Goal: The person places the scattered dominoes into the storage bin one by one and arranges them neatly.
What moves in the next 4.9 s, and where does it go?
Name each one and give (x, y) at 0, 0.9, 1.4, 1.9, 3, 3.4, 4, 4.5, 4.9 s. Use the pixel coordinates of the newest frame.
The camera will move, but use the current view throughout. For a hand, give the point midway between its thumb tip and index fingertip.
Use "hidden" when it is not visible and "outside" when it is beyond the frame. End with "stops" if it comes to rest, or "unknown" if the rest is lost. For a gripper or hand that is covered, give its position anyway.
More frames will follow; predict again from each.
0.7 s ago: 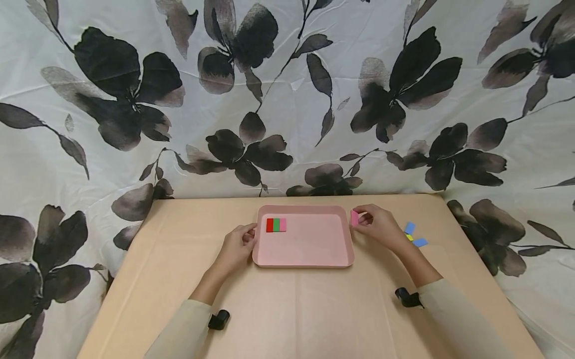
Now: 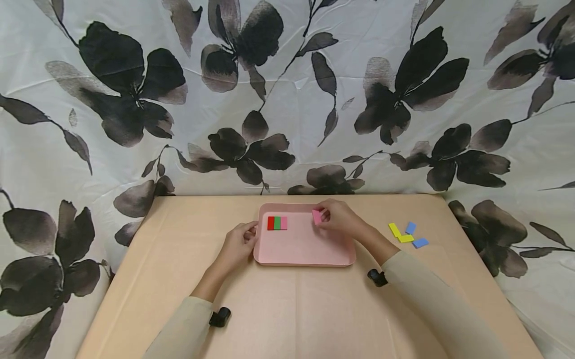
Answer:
pink domino: (317, 217) (296, 225) (291, 224) stops
right hand: (314, 219) (293, 227) (288, 228) (288, 226) (287, 226) (287, 228) (294, 221) (330, 210) (367, 212)

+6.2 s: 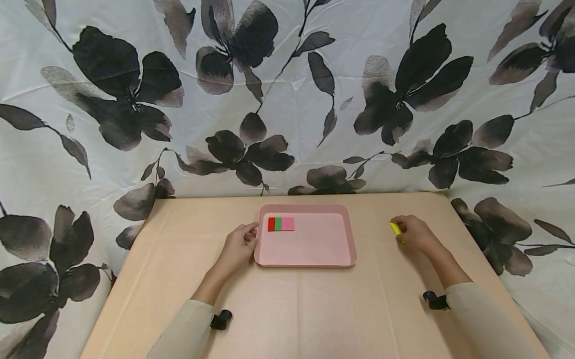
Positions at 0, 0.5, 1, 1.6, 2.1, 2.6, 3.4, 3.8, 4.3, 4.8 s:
yellow domino: (395, 228) (392, 227) (390, 226) (378, 222) (361, 219) (335, 223) (306, 224) (301, 223) (298, 224) (297, 227)
right hand: (395, 231) (391, 231) (389, 230) (377, 224) (359, 222) (333, 226) (303, 227) (297, 226) (295, 227) (293, 230)

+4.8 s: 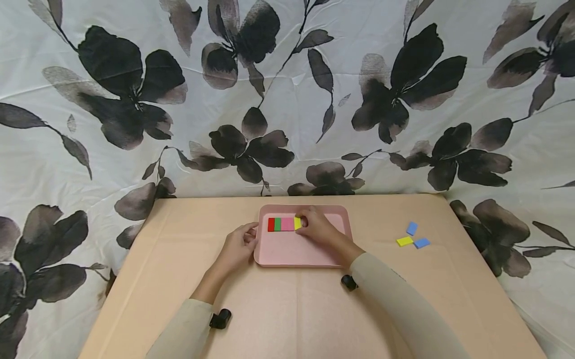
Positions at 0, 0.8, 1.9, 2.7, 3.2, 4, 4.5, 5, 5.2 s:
right hand: (294, 226) (293, 227) (296, 223) (344, 214) (387, 222) (406, 241) stops

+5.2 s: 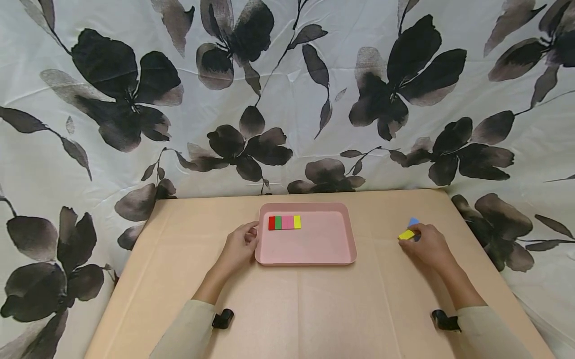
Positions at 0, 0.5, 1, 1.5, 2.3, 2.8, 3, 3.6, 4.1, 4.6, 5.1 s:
yellow domino: (406, 234) (401, 229) (383, 227) (360, 224) (327, 219) (313, 218) (310, 217) (306, 220) stops
right hand: (406, 238) (399, 232) (382, 228) (359, 227) (324, 221) (309, 221) (307, 220) (303, 221) stops

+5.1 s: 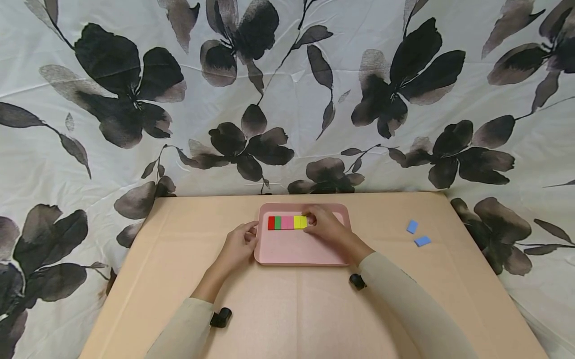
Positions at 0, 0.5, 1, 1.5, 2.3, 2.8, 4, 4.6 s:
right hand: (301, 224) (301, 224) (300, 224) (300, 224) (318, 212) (355, 212) (422, 225) (422, 239)

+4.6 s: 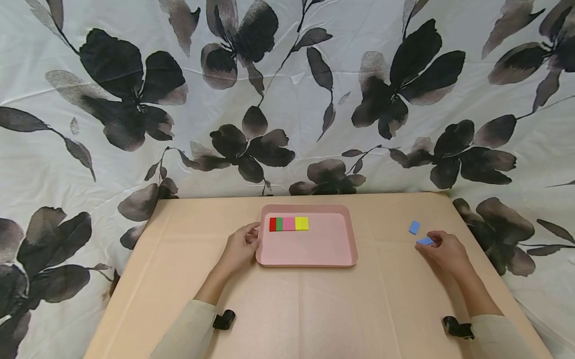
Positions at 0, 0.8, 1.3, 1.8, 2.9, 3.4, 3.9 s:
blue domino: (425, 241) (426, 238) (418, 230) (396, 226) (344, 219) (324, 218) (318, 223)
right hand: (424, 242) (425, 240) (415, 232) (394, 227) (341, 221) (320, 220) (313, 225)

